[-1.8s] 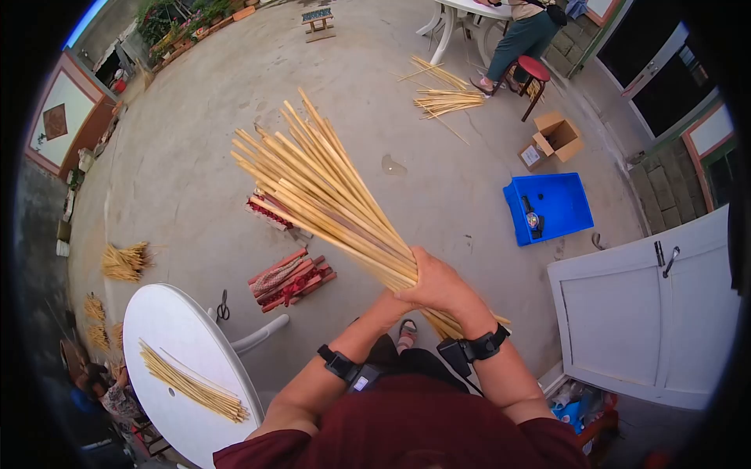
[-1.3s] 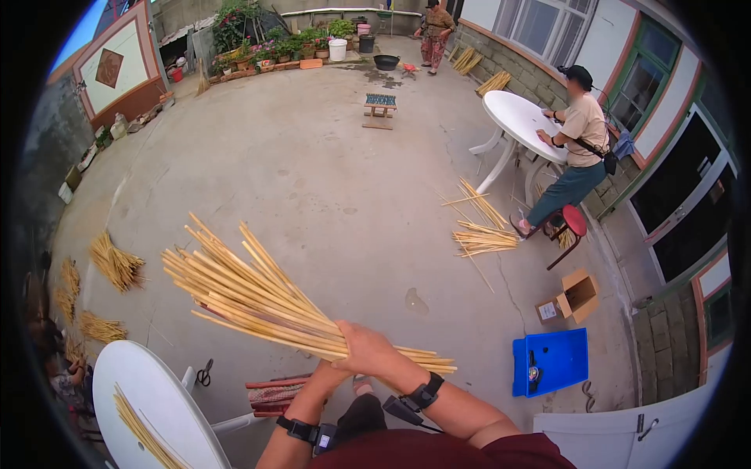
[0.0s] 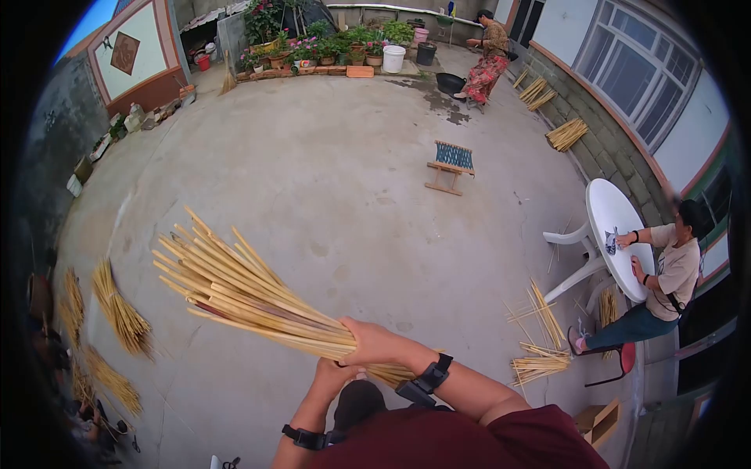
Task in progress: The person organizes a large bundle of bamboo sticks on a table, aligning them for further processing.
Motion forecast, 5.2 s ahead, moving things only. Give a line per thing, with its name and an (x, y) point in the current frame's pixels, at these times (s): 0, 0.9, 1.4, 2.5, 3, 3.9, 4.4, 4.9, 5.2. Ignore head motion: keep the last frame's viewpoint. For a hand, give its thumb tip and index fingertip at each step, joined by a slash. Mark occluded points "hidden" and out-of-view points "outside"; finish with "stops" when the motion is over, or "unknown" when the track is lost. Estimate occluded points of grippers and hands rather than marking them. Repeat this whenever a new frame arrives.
large bundle of bamboo sticks: (293, 319) (325, 246) (286, 223) hidden hidden hidden hidden hidden hidden
left hand: (364, 369)/(356, 352) (381, 286)/(375, 269) (340, 264)/(305, 240) unknown
right hand: (341, 359)/(335, 325) (363, 271)/(356, 249) (313, 264)/(304, 248) unknown

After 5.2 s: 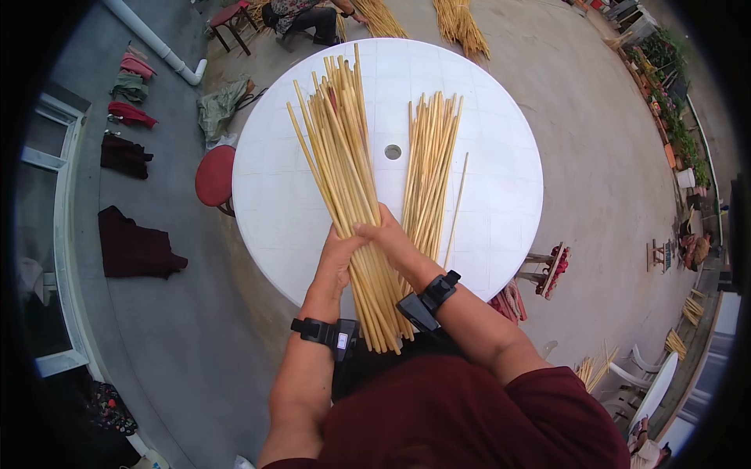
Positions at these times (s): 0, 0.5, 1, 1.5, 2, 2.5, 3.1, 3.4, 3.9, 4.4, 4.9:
large bundle of bamboo sticks: (354, 205) (330, 176) (323, 166) (327, 185) (322, 186) (321, 190) (315, 191) (327, 198) (333, 206) (334, 210) (329, 205)
left hand: (369, 233)/(360, 213) (338, 198)/(325, 177) (291, 218)/(297, 196) (287, 179)/(291, 158) (287, 181)/(294, 166) (277, 180)/(286, 178) (275, 208)/(281, 216) (288, 206)/(295, 213) (301, 230)/(303, 249) (345, 224)/(354, 227) (350, 247)/(363, 243)
right hand: (355, 225)/(360, 206) (325, 194)/(349, 173) (303, 204)/(342, 169) (308, 199)/(335, 169) (288, 199)/(328, 167) (297, 186)/(338, 182) (323, 273)/(350, 289) (327, 330)/(352, 318) (316, 383)/(342, 350) (287, 344)/(289, 326) (295, 235)/(297, 226)

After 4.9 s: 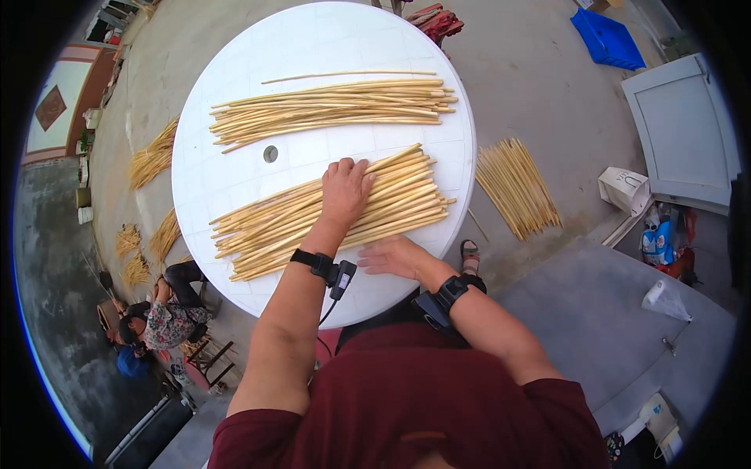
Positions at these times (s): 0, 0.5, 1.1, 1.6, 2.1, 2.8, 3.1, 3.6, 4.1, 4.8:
smaller bundle of bamboo sticks: (332, 108) (332, 108) (333, 107) (323, 101) (325, 102) (425, 166) (531, 209) (546, 235) (527, 234) (510, 252)
left hand: (372, 176)/(366, 163) (360, 173)/(361, 157) (329, 133)/(339, 76) (315, 97)/(326, 81) (313, 102)/(323, 86) (510, 235)/(534, 227) (541, 263)/(573, 227) (600, 250)/(600, 230) (578, 239)/(574, 224) (563, 249)/(560, 241)
right hand: (369, 244)/(362, 246) (367, 249)/(364, 253) (398, 251)/(388, 249) (396, 251)/(386, 246) (394, 257)/(386, 252) (515, 273)/(521, 248) (539, 289)/(539, 279) (566, 326)/(553, 311) (541, 326)/(538, 298) (528, 324)/(517, 305)

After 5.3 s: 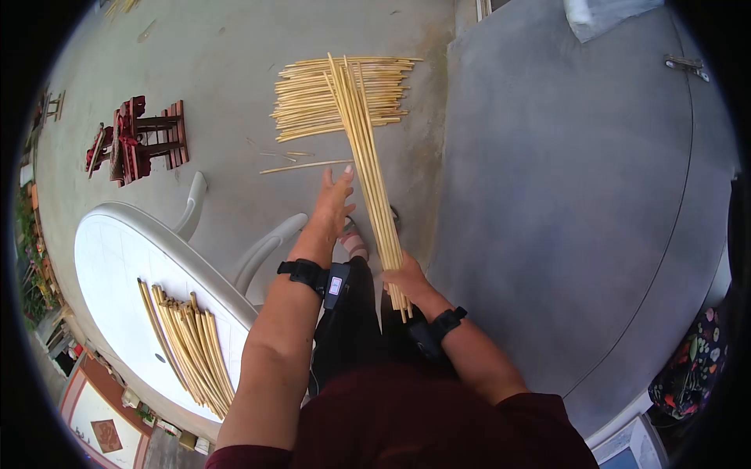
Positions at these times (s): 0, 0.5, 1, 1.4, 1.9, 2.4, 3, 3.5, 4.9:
smaller bundle of bamboo sticks: (371, 182) (440, 134) (406, 201) stops
left hand: (350, 170)/(328, 172) (345, 252)/(345, 246) (358, 260)/(357, 254) (354, 274)/(352, 250) (264, 370)/(245, 359) (265, 369)/(247, 356) (250, 411)/(239, 407) (260, 414)/(247, 408) (262, 421)/(251, 421)
right hand: (381, 274)/(382, 256) (431, 184)/(438, 181) (443, 181)/(463, 177) (440, 188)/(453, 176) (270, 310)/(262, 306) (231, 336)/(243, 342) (237, 324)/(244, 324) (241, 318)/(249, 289) (252, 369)/(235, 371)

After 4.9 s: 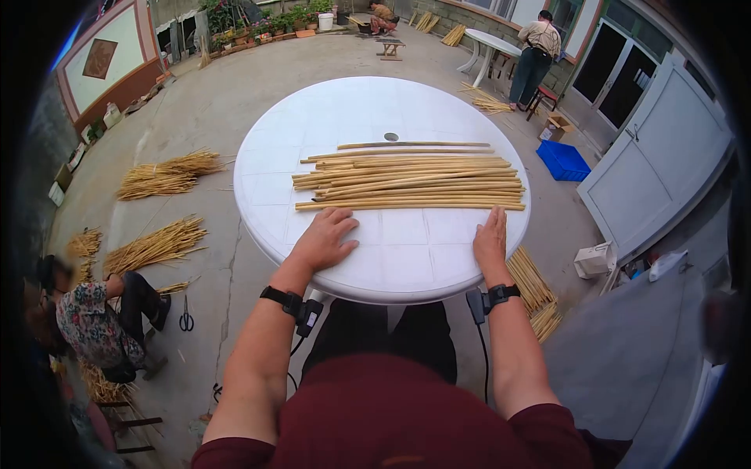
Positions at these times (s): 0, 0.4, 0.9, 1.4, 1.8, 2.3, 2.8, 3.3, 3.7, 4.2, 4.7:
large bundle of bamboo sticks: (408, 181) (408, 181) (435, 174) (429, 176) (424, 176) (414, 183) (407, 189) (408, 184) (405, 177) stops
left hand: (354, 243)/(355, 225) (355, 243)/(355, 226) (414, 223)/(424, 180) (411, 207)/(417, 168) (392, 205)/(398, 165) (426, 155)/(412, 145) (400, 169)/(395, 156) (397, 227)/(389, 185) (387, 210)/(386, 171) (386, 206)/(386, 171) (395, 249)/(388, 211)

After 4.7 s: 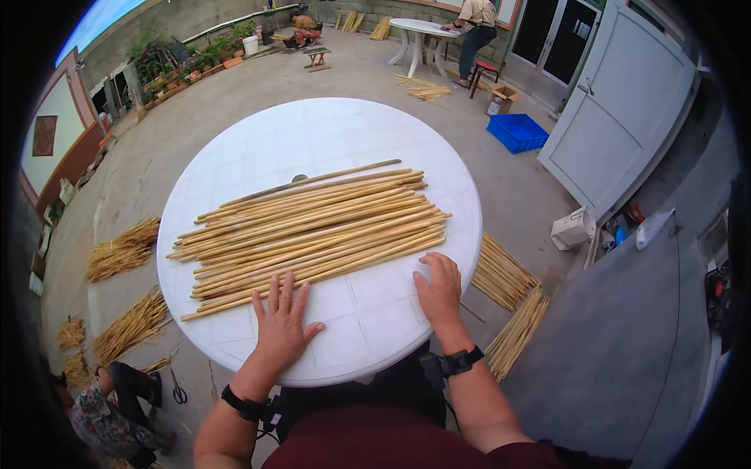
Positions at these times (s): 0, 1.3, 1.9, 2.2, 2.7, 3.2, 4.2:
left hand: (321, 326)/(302, 285) (316, 323)/(292, 284) (312, 311)/(294, 274) (308, 312)/(291, 275) (308, 305)/(286, 273) (303, 296)/(281, 269) (306, 301)/(284, 273)
right hand: (416, 276)/(424, 261) (426, 269)/(435, 245) (407, 271)/(423, 247) (423, 264)/(441, 240) (420, 257)/(432, 237) stops

